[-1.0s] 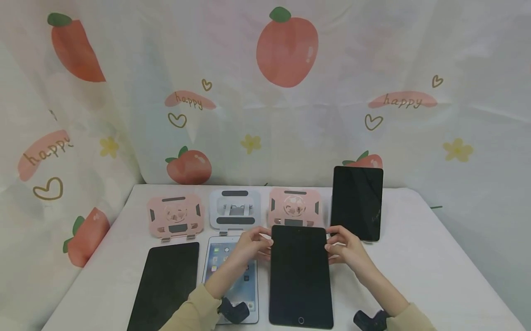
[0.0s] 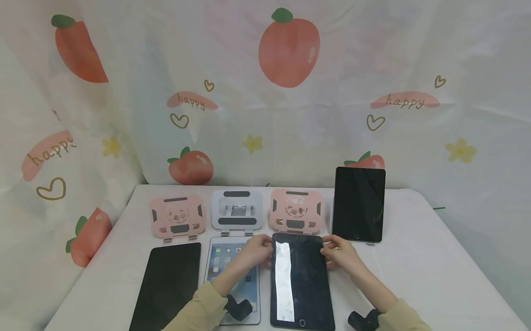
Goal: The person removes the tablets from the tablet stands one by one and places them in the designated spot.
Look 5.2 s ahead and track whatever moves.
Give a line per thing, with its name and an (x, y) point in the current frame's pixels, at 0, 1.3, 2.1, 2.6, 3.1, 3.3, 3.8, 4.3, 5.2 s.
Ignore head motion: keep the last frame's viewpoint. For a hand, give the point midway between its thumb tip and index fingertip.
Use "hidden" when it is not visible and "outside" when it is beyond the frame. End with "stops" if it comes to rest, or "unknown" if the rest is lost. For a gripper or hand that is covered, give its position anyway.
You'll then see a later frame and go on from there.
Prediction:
left hand: (284, 245) (283, 245) (298, 239) (317, 224) (327, 212) (332, 208) (337, 198) (340, 187) (344, 179)
right hand: (331, 246) (330, 248) (346, 245) (363, 242) (382, 226) (389, 221) (397, 204) (395, 191) (395, 179)

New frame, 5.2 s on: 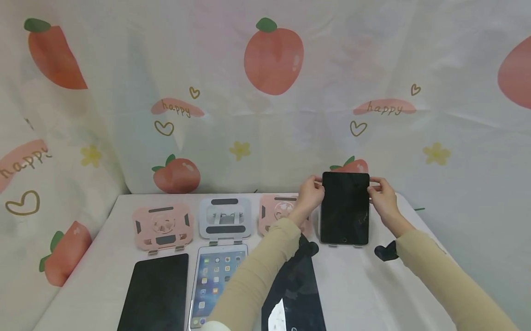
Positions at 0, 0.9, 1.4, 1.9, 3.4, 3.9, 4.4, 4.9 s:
black tablet: (345, 208) (346, 208) (349, 208) (355, 211) (363, 261) (364, 273) (365, 280) (366, 286)
left hand: (331, 183) (333, 182) (336, 183) (342, 185) (342, 229) (341, 240) (340, 245) (338, 249)
right hand: (379, 181) (380, 182) (383, 184) (389, 186) (392, 226) (389, 237) (390, 243) (390, 248)

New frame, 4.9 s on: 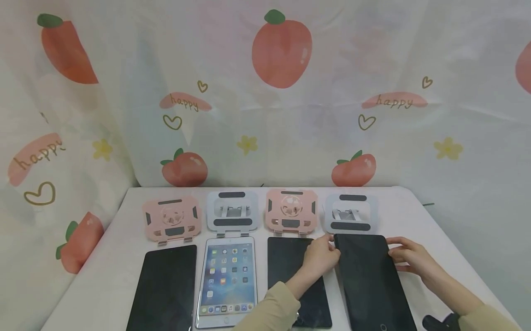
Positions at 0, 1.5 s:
left hand: (344, 244) (343, 256)

